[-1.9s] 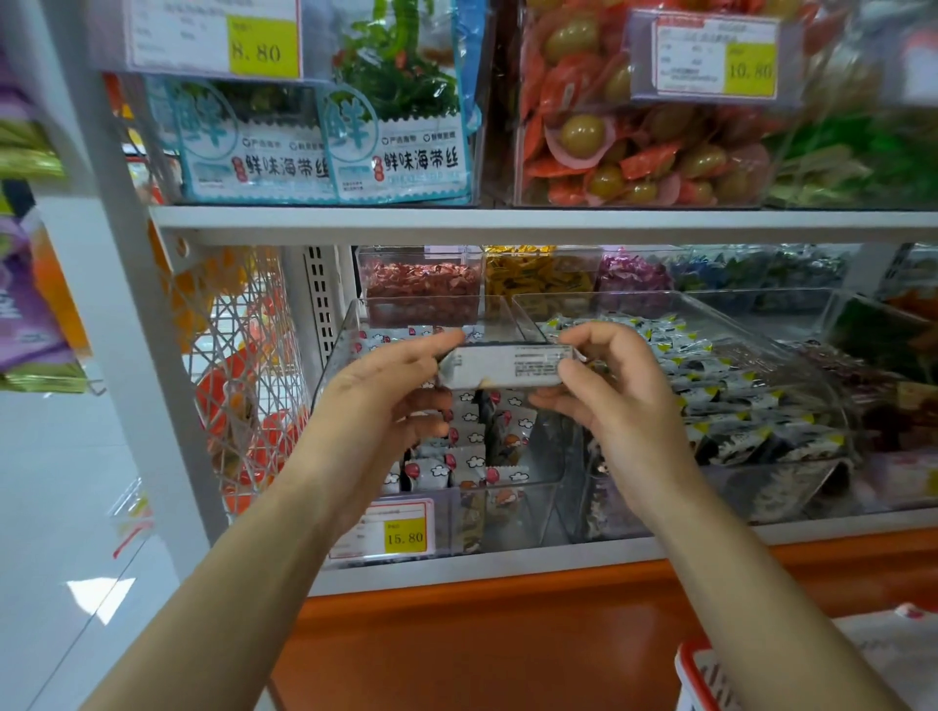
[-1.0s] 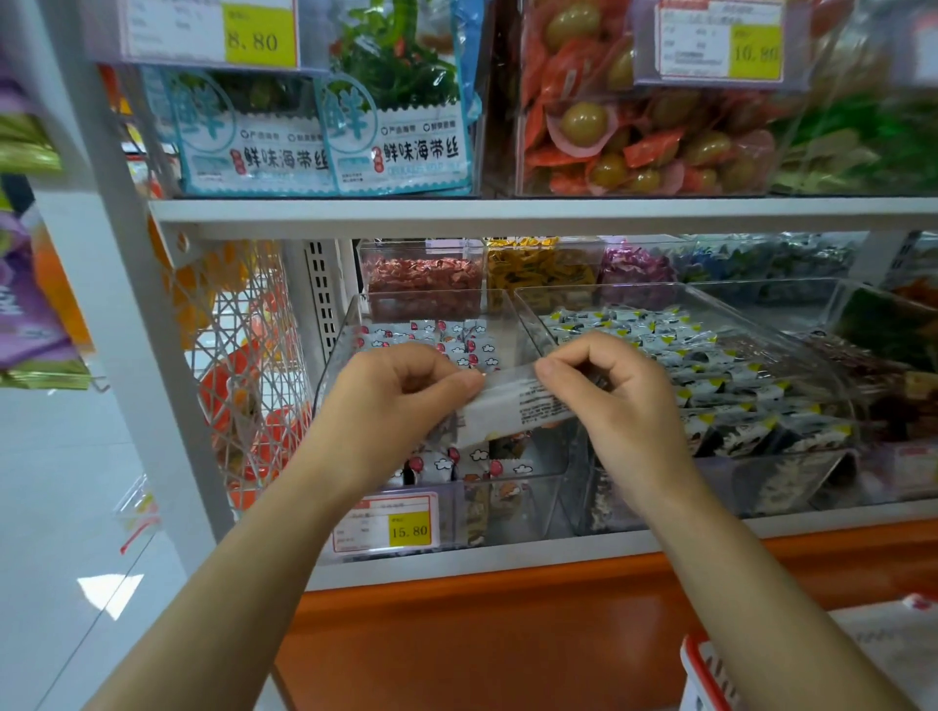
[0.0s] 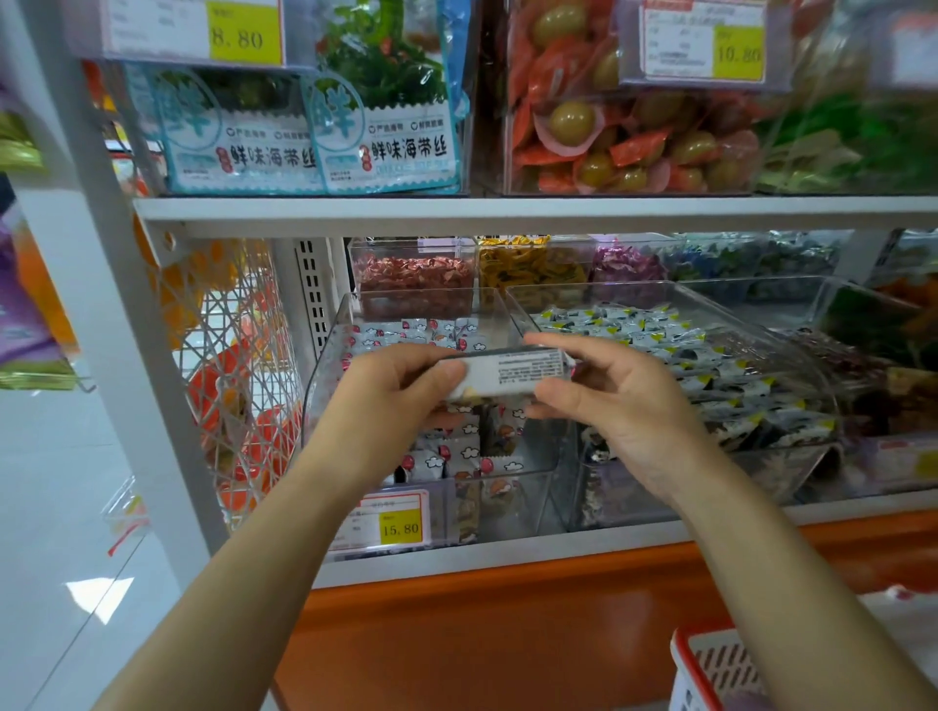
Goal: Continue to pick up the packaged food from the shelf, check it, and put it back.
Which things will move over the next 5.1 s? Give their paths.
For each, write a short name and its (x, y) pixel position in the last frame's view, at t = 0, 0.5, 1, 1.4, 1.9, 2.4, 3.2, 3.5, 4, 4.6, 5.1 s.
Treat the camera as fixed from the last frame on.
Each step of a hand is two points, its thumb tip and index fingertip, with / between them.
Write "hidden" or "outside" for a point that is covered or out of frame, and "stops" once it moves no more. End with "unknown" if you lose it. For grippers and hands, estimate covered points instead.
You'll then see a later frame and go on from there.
small white and yellow cartoon snack packet: (506, 372) (567, 387) (529, 442) (500, 486) stops
small white and yellow cartoon snack packet: hidden hidden hidden (501, 417) (504, 394) (507, 361) (482, 349) (486, 351) (487, 357) (507, 395) (497, 397)
left hand: (458, 362)/(479, 353) (495, 429)/(494, 426) (469, 400)/(478, 400) (467, 400)/(478, 394) (459, 380)/(468, 368) (451, 356)/(465, 358) (417, 364)/(427, 340) (429, 377)/(430, 330) (446, 359)/(450, 338) (477, 365)/(489, 375) (455, 354)/(471, 381)
right hand: (542, 387)/(526, 336) (586, 342)/(593, 347) (458, 449)/(478, 434) (507, 378)/(484, 370) (509, 349)/(510, 351) (573, 337)/(564, 342) (554, 370)/(547, 342) (563, 340)/(551, 342) (541, 367)/(544, 362) (528, 355)/(525, 381) (529, 355)/(514, 379)

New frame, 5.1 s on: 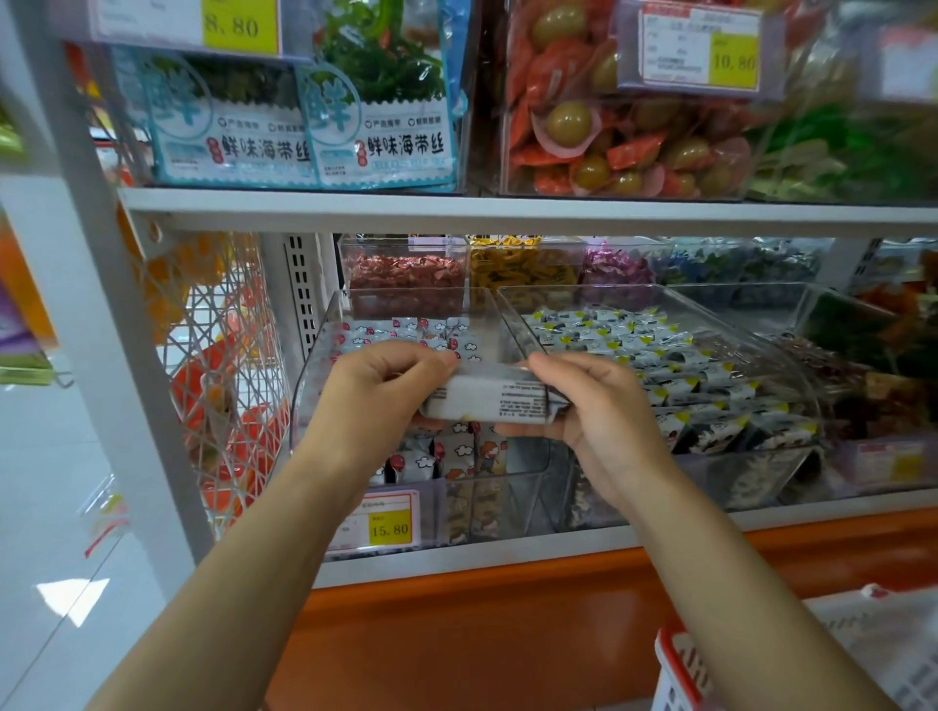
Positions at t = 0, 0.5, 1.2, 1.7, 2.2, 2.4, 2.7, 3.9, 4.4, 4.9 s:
small white and yellow cartoon snack packet: (491, 397) (529, 362) (514, 405) (490, 425) (490, 426) (490, 426) (490, 426) (490, 426) (490, 426) hidden
small white and yellow cartoon snack packet: hidden hidden hidden hidden (491, 395) (504, 374) (519, 355) (472, 347) (477, 366) (484, 390)
left hand: (448, 353)/(463, 381) (454, 337)/(481, 347) (489, 444)/(486, 445) (451, 413)/(473, 393) (490, 412)/(488, 399) (490, 414)/(492, 416) (488, 408)/(492, 389) (399, 359)/(393, 366) (418, 372)/(436, 334) (451, 386)/(457, 344)
right hand: (522, 356)/(507, 380) (546, 354)/(557, 335) (489, 400)/(501, 355) (509, 383)/(480, 382) (490, 376)/(490, 367) (506, 324)/(511, 332) (548, 304)/(554, 311) (541, 363)/(536, 344) (524, 362)/(530, 343) (515, 359)/(511, 369)

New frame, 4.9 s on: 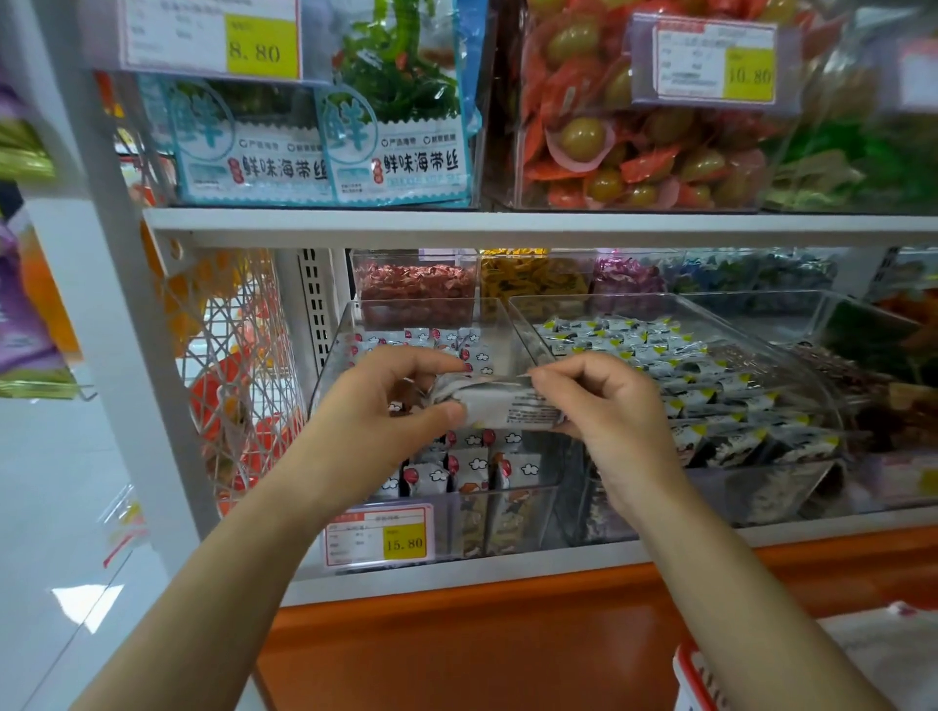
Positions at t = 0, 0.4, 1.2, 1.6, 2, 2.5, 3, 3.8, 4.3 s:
small white and yellow cartoon snack packet: (498, 403) (497, 419) (505, 424) (507, 374) (531, 378) (500, 431) hidden hidden hidden
small white and yellow cartoon snack packet: hidden hidden hidden hidden hidden hidden (501, 404) (508, 360) (477, 368)
left hand: (466, 399)/(471, 357) (462, 390)/(450, 413) (470, 416)/(483, 395) (466, 371)/(482, 368) (497, 426)/(493, 418) (480, 425)/(478, 415) (471, 414)/(480, 414) (435, 366)/(450, 360) (403, 362)/(398, 381)
right hand: (529, 372)/(525, 382) (519, 379)/(513, 398) (538, 388)/(526, 413) (531, 381)/(530, 340) (517, 364)/(536, 338) (496, 411)/(494, 420) (499, 380)/(490, 380) (572, 326)/(566, 335) (542, 380)/(534, 359)

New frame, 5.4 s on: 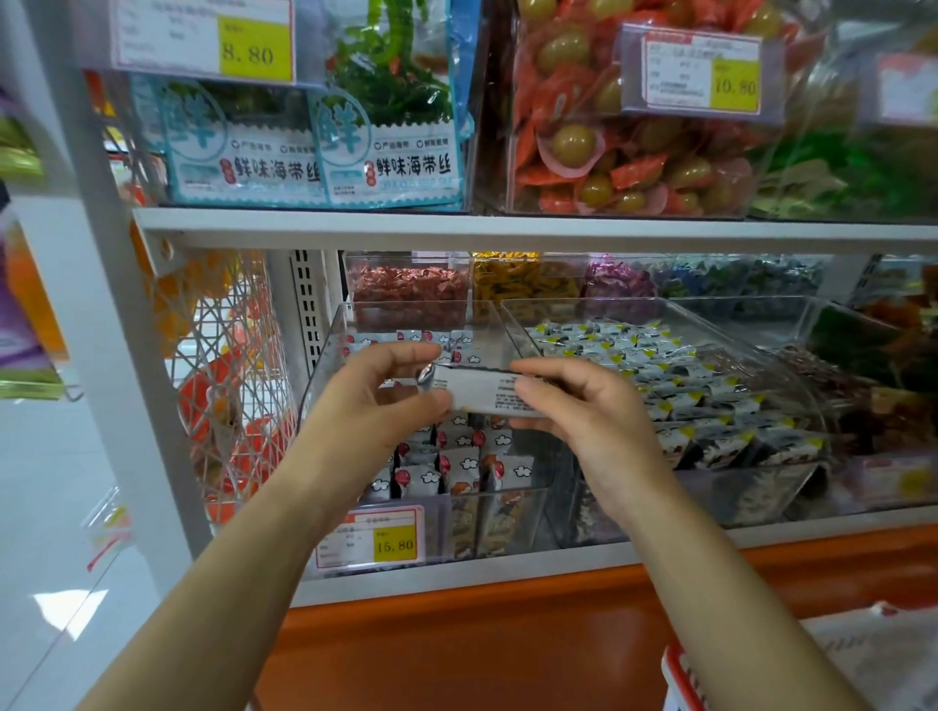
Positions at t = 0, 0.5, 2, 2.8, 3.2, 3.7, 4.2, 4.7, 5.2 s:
small white and yellow cartoon snack packet: (481, 390) (491, 411) (590, 351) (501, 374) (478, 376) (479, 404) hidden hidden hidden
small white and yellow cartoon snack packet: hidden hidden hidden hidden hidden hidden (483, 384) (486, 369) (501, 368)
left hand: (447, 393)/(443, 344) (456, 388)/(459, 393) (484, 387)/(494, 372) (469, 408)/(471, 408) (463, 402)/(467, 410) (440, 397)/(459, 390) (433, 394)/(453, 389) (428, 388)/(449, 382) (427, 368)/(448, 369)
right hand: (511, 380)/(505, 362) (514, 376)/(509, 388) (611, 339)/(614, 329) (484, 366)/(496, 327) (468, 374)/(461, 340) (500, 384)/(475, 396) (492, 361)/(478, 364) (499, 330)/(497, 332) (567, 333)/(561, 340)

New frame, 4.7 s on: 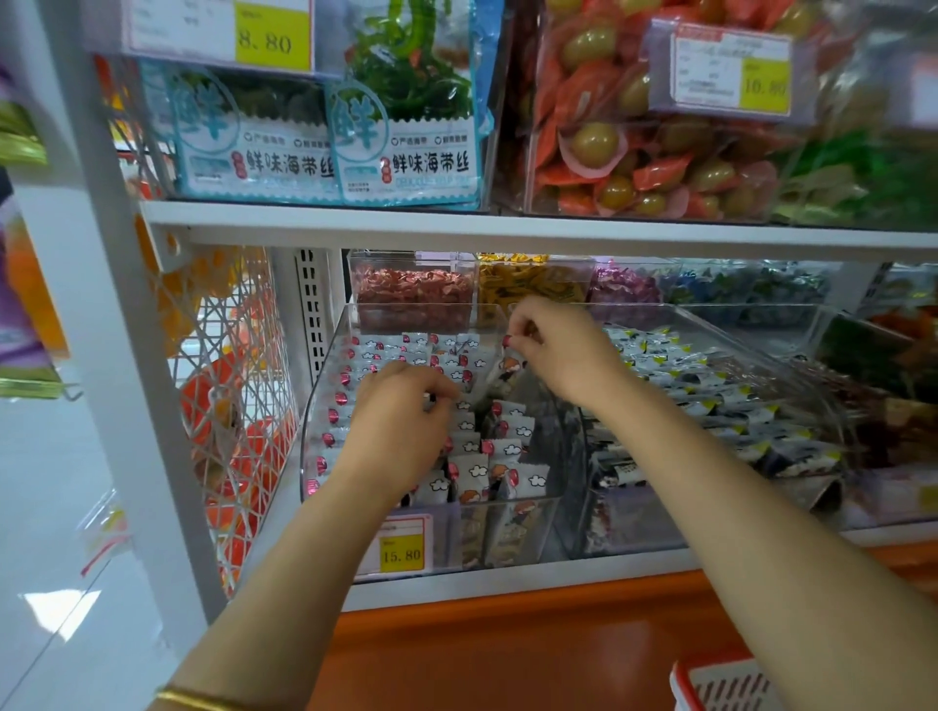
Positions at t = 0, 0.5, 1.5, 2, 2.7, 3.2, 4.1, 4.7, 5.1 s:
small white and yellow cartoon snack packet: (495, 374) (514, 373) (506, 395) (511, 398) (505, 421) (508, 361) (505, 359) (479, 393) hidden
left hand: (437, 392)/(458, 387) (438, 372)/(459, 373) (443, 382)/(444, 383) (465, 382)/(457, 355) (461, 385)/(460, 410) (479, 364)/(484, 354) (491, 412)/(483, 397) (458, 394)/(462, 373) (444, 386)/(450, 365)
right hand: (510, 334)/(508, 336) (581, 338)/(576, 345) (572, 359)/(567, 386) (548, 376)/(540, 368) (534, 381)/(527, 405) (529, 375)/(540, 316) (486, 356)/(500, 335) (483, 383)/(471, 392) (494, 353)/(467, 354)

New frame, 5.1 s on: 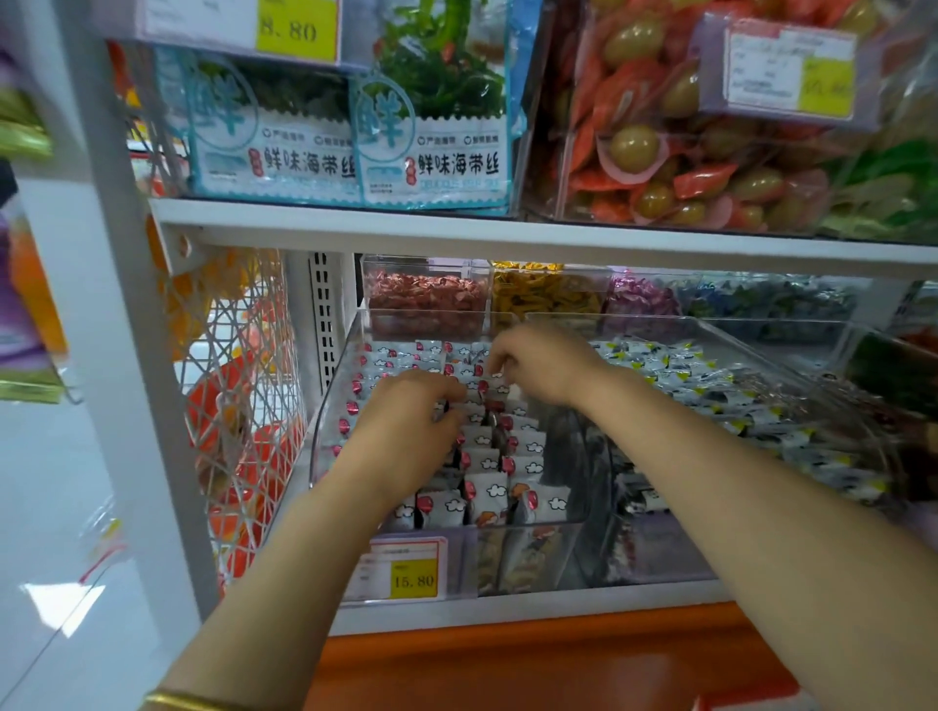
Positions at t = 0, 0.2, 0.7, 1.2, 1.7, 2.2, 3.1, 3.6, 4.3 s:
small white and yellow cartoon snack packet: hidden (493, 378) (517, 343) (540, 389) (529, 402) (546, 423) (546, 437) (597, 358) (506, 379)
left hand: (460, 399)/(467, 377) (452, 397)/(462, 378) (453, 385)/(456, 351) (457, 378)/(460, 394) (467, 389)/(465, 384) (497, 415)/(507, 368) (510, 405)/(521, 418) (484, 354)/(480, 342) (496, 411)/(483, 374)
right hand: (512, 365)/(483, 365) (496, 369)/(486, 363) (552, 313)/(553, 322) (618, 388)/(598, 387) (603, 387)/(587, 376) (584, 391)/(575, 394) (585, 388)/(583, 437) (613, 346)/(617, 345) (490, 388)/(497, 356)

